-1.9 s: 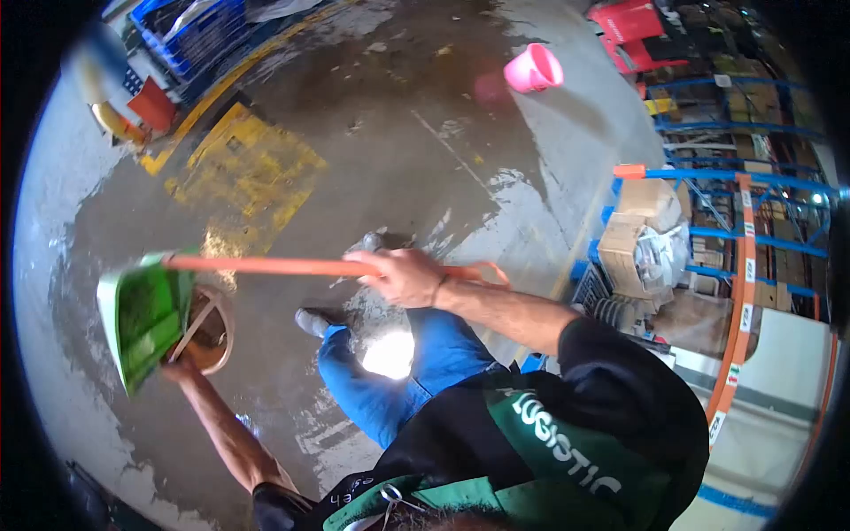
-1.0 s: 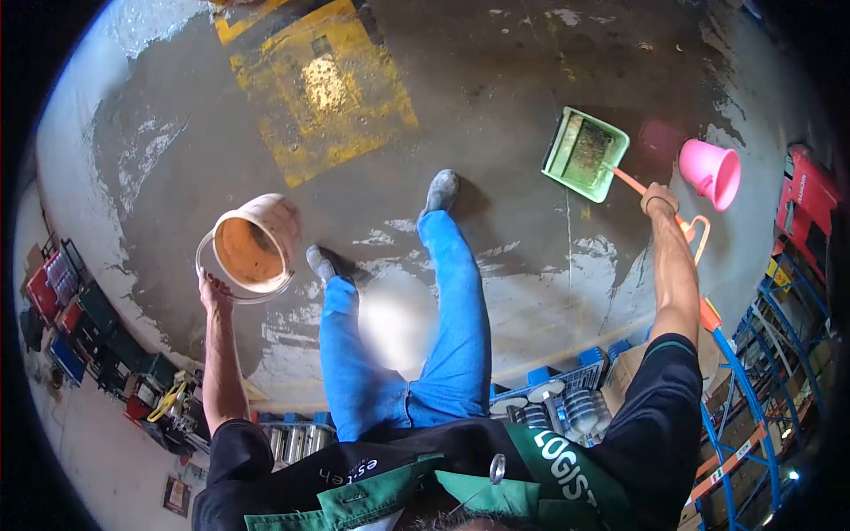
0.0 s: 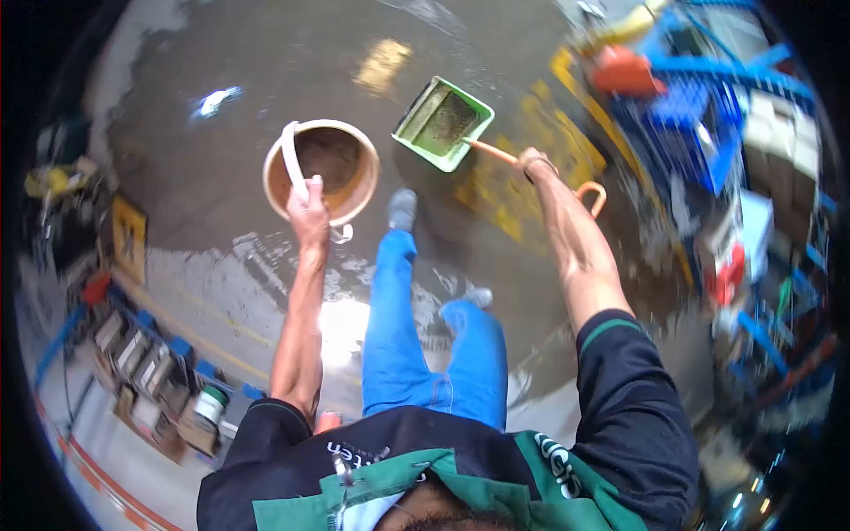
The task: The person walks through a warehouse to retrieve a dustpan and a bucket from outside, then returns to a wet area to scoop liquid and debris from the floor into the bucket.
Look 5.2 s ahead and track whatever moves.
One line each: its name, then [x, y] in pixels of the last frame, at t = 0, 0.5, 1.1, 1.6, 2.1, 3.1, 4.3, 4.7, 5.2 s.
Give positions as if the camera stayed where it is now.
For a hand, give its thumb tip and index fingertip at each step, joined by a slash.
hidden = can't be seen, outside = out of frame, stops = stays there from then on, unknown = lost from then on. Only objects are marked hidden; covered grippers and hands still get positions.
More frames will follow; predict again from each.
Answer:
green dustpan with orange handle: [445, 125] outside hidden [699, 187] [672, 348] [592, 416] [577, 414] [630, 373] [708, 371]
beige bucket with white handle: [320, 174] [228, 216] [277, 80] [424, 97] [549, 243] [634, 327] [608, 373] [627, 361] [645, 357]
left hand: [318, 181]/[320, 188] [191, 196]/[194, 198] [213, 66]/[220, 54] [425, 48]/[409, 17] [581, 204]/[578, 194] [647, 322]/[644, 327] [623, 369]/[620, 373] [636, 358]/[632, 358] [657, 348]/[655, 350]
right hand: [517, 171]/[525, 168] outside unknown

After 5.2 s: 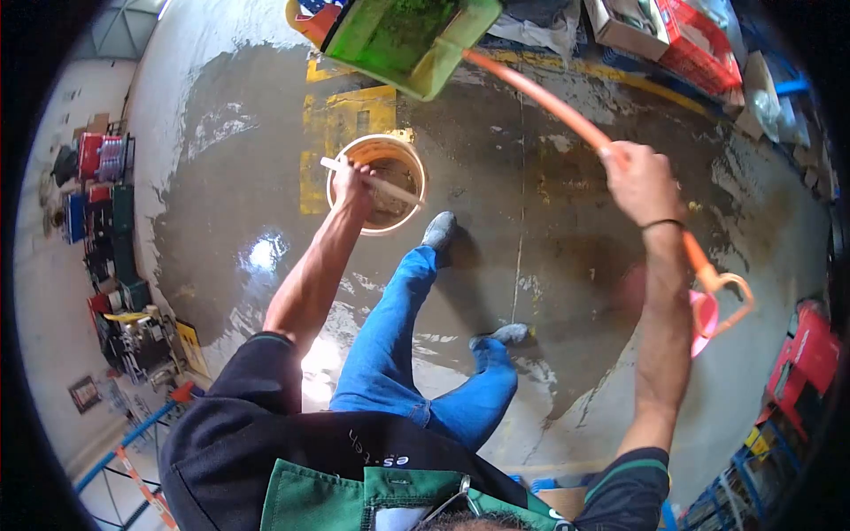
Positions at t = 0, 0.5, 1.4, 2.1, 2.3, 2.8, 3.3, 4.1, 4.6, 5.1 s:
green dustpan with orange handle: [409, 37] [446, 50] [565, 96] [744, 172] [772, 196] [763, 203] [727, 169] [198, 191] [182, 157] [621, 28]
beige bucket with white handle: [377, 185] [430, 134] [492, 176] [582, 135] [636, 138] [676, 183] [635, 198] [399, 273] [326, 233] [496, 128]
left hand: [344, 156]/[350, 161] [388, 84]/[398, 84] [465, 120]/[469, 119] [565, 116]/[564, 121] [626, 115]/[629, 124] [671, 168]/[671, 177] [623, 198]/[625, 204] [369, 286]/[375, 284] [281, 247]/[280, 237] [466, 97]/[446, 89]
right hand: [609, 152]/[616, 154] [765, 217]/[780, 203] [639, 345]/[648, 340] [773, 272]/[771, 277] [800, 252]/[801, 256] [791, 221]/[791, 222] [762, 184]/[763, 184] [319, 51]/[330, 42] unknown

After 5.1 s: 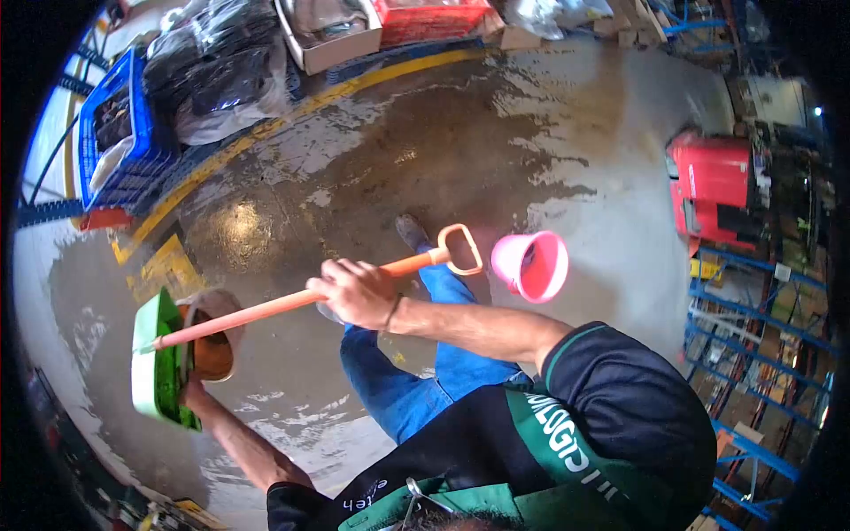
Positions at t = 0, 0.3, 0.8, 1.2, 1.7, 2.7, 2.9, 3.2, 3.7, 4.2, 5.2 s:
green dustpan with orange handle: [163, 361] [217, 253] [493, 88] [542, 60] [518, 47] [276, 253] [220, 368] [192, 489] outside [253, 500] [441, 170]
beige bucket with white handle: [210, 337] [267, 280] [329, 208] [376, 170] [426, 154] [312, 374] [306, 427] [305, 460] [254, 476] [253, 429] [347, 363]
left hand: [180, 343]/[169, 342] [214, 282]/[215, 274] [292, 211]/[299, 207] [349, 177]/[359, 183] [409, 164]/[414, 171] [325, 382]/[329, 380] [312, 432]/[314, 428] [299, 476]/[298, 474] [251, 501]/[246, 497] [252, 472]/[243, 466] [326, 399]/[334, 399]
right hand: [328, 294]/[324, 288] [438, 261]/[435, 238] [601, 144]/[598, 142] [587, 58]/[588, 57] [562, 32]/[564, 30] [287, 189]/[290, 185] [224, 297]/[229, 293] [152, 416]/[148, 403] [125, 509]/[109, 495] [285, 374]/[270, 366] [564, 176]/[562, 169]

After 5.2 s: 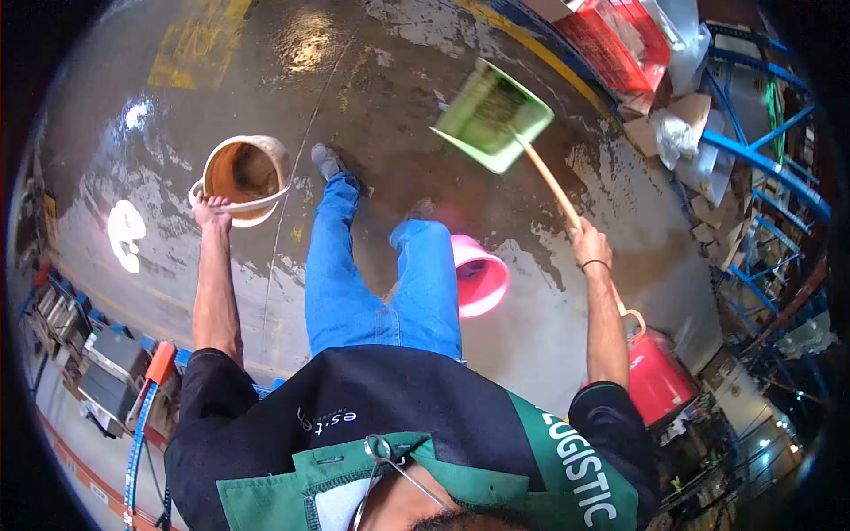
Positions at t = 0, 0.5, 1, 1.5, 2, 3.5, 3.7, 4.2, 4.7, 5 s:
green dustpan with orange handle: [494, 115] [556, 232] [509, 206] [250, 103] hidden [108, 87] [104, 97] [138, 8] outside [176, 4]
beige bucket with white handle: [247, 179] [258, 218] [264, 177] [148, 154] [84, 175] [104, 89] [101, 99] [107, 85] [88, 69] hidden
left hand: [200, 190]/[205, 197] [204, 214]/[212, 224] [207, 183]/[212, 192] [135, 163]/[136, 170] [77, 175]/[79, 174] [92, 115]/[92, 108] [93, 120]/[91, 114] [94, 101]/[96, 101] unknown
right hand: [579, 231]/[583, 225] [592, 270]/[594, 269] [548, 248]/[551, 246] [285, 122]/[297, 119] [102, 57]/[109, 51] [160, 1]/outside [155, 5]/outside unknown

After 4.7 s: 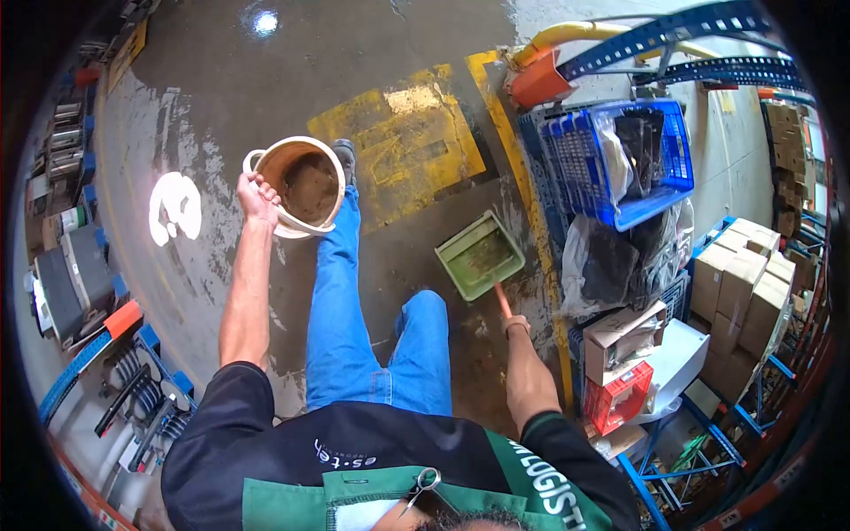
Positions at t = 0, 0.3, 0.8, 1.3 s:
green dustpan with orange handle: [481, 256] [426, 181] outside hidden
beige bucket with white handle: [299, 186] [273, 77] [232, 31] [243, 27]
left hand: [253, 172]/[258, 179] [245, 83]/[248, 86] [224, 39]/[227, 40] [234, 27]/[237, 31]
right hand: [507, 322]/[512, 324] [462, 234]/[465, 241] [363, 11]/[364, 10] outside

